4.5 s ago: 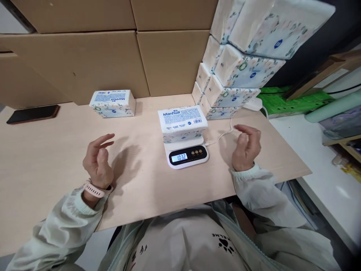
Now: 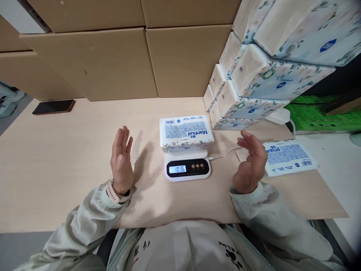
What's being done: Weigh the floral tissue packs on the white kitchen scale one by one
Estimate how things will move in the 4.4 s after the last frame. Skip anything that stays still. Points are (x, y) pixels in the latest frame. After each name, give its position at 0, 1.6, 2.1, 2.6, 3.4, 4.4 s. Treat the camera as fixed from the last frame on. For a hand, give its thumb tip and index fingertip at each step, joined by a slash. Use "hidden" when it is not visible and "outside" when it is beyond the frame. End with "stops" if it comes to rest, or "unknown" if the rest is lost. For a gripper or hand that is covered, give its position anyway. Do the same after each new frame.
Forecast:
floral tissue pack: (186, 132) (317, 154) (313, 155) stops
floral tissue pack: (310, 32) (310, 32) (267, 67) (221, 105) (190, 131) (190, 131)
left hand: (121, 153)/(121, 130) outside/(306, 142) unknown
right hand: (238, 164)/(250, 138) outside outside (271, 141)/(264, 100) (233, 149)/(233, 129) (235, 148)/(222, 141)

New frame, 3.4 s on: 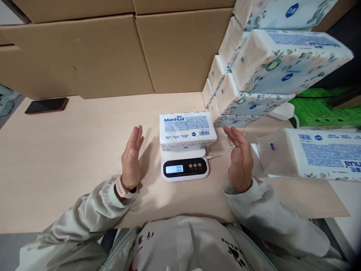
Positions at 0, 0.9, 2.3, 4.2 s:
floral tissue pack: (187, 130) (187, 130) (181, 128) (112, 97)
floral tissue pack: (289, 62) (289, 62) (289, 62) (202, 115)
left hand: (133, 148)/(137, 128) (129, 152)/(142, 138) (155, 146)/(158, 126) (150, 140)/(167, 94)
right hand: (232, 149)/(232, 128) (234, 149)/(221, 140) (208, 146)/(208, 125) (235, 147)/(267, 102)

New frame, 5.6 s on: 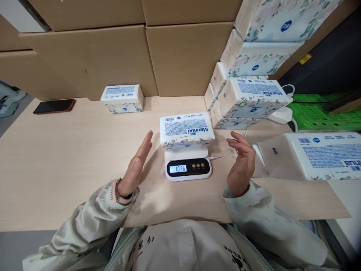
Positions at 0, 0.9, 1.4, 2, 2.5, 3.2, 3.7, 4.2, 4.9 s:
floral tissue pack: (316, 157) (316, 157) (316, 157) (316, 157) (316, 157) (214, 125) (190, 131) stops
floral tissue pack: (186, 131) (186, 131) (179, 122) (157, 97) (139, 99) stops
left hand: (137, 156)/(151, 134) (141, 154)/(155, 133) (169, 139)/(157, 102) (170, 109)/(172, 93) (169, 109)/(163, 90) (183, 111)/(215, 114) (127, 136)/(147, 121) (125, 139)/(150, 125) (133, 139)/(155, 125)
right hand: (239, 157)/(229, 146) (229, 156)/(219, 148) (197, 138)/(201, 115) (165, 102)/(162, 96) outside/(347, 184) (244, 153)/(250, 116) (242, 150)/(245, 124) (262, 161)/(261, 131) (258, 160)/(248, 130)

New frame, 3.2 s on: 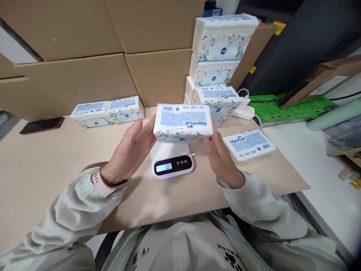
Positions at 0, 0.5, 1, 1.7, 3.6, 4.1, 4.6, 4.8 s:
floral tissue pack: (248, 145) (248, 145) (248, 145) (248, 145) (248, 145) (248, 145) (204, 124) (172, 129)
floral tissue pack: (183, 123) (169, 131) (169, 131) (169, 131) (77, 100) stops
left hand: (147, 111)/(178, 113) (112, 139)/(131, 127) (111, 142)/(135, 130) (118, 142)/(140, 130) (63, 100)/(50, 96) (242, 167)/(239, 158) (177, 142)/(187, 130) (151, 143)/(166, 136)
right hand: (204, 140)/(208, 113) (208, 141)/(209, 120) (223, 146)/(219, 124) (220, 146)/(212, 125) (89, 92)/(93, 86) (298, 135)/(276, 131) (222, 139)/(216, 119) (195, 138)/(191, 120)

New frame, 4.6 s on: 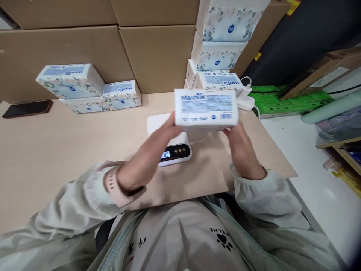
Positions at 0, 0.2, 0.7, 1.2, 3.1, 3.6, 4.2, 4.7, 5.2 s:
floral tissue pack: (206, 109) (172, 115) (167, 122) (167, 122) (105, 58) (108, 74) stops
floral tissue pack: (220, 81) (220, 81) (220, 81) (220, 81) (220, 81) (220, 81) (201, 82) (165, 118) (164, 118)
left hand: (177, 125)/(188, 115) (150, 126)/(165, 122) (119, 134)/(123, 123) (119, 136)/(123, 128) (124, 82)/(90, 54) (141, 88)/(125, 66) (178, 69)/(194, 78) (132, 126)/(145, 116) (115, 132)/(125, 117)
right hand: (222, 126)/(217, 106) (194, 125)/(191, 107) (208, 125)/(206, 112) (211, 124)/(203, 117) (119, 64)/(125, 56) (129, 89)/(125, 79) (225, 96)/(216, 88) (195, 124)/(191, 113) (219, 125)/(215, 109)

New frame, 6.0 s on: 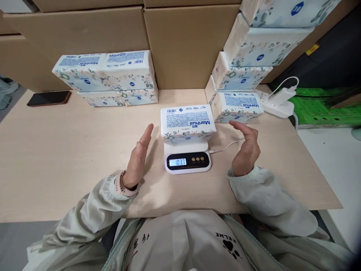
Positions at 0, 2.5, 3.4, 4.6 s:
floral tissue pack: (237, 106) (242, 105) (189, 124) (189, 124)
left hand: (138, 142)/(152, 125) (234, 85)/(243, 97) (129, 132)/(135, 121) (134, 134)/(140, 129)
right hand: (248, 141)/(233, 123) (270, 110)/(262, 100) (253, 133)/(250, 119) (264, 135)/(247, 125)

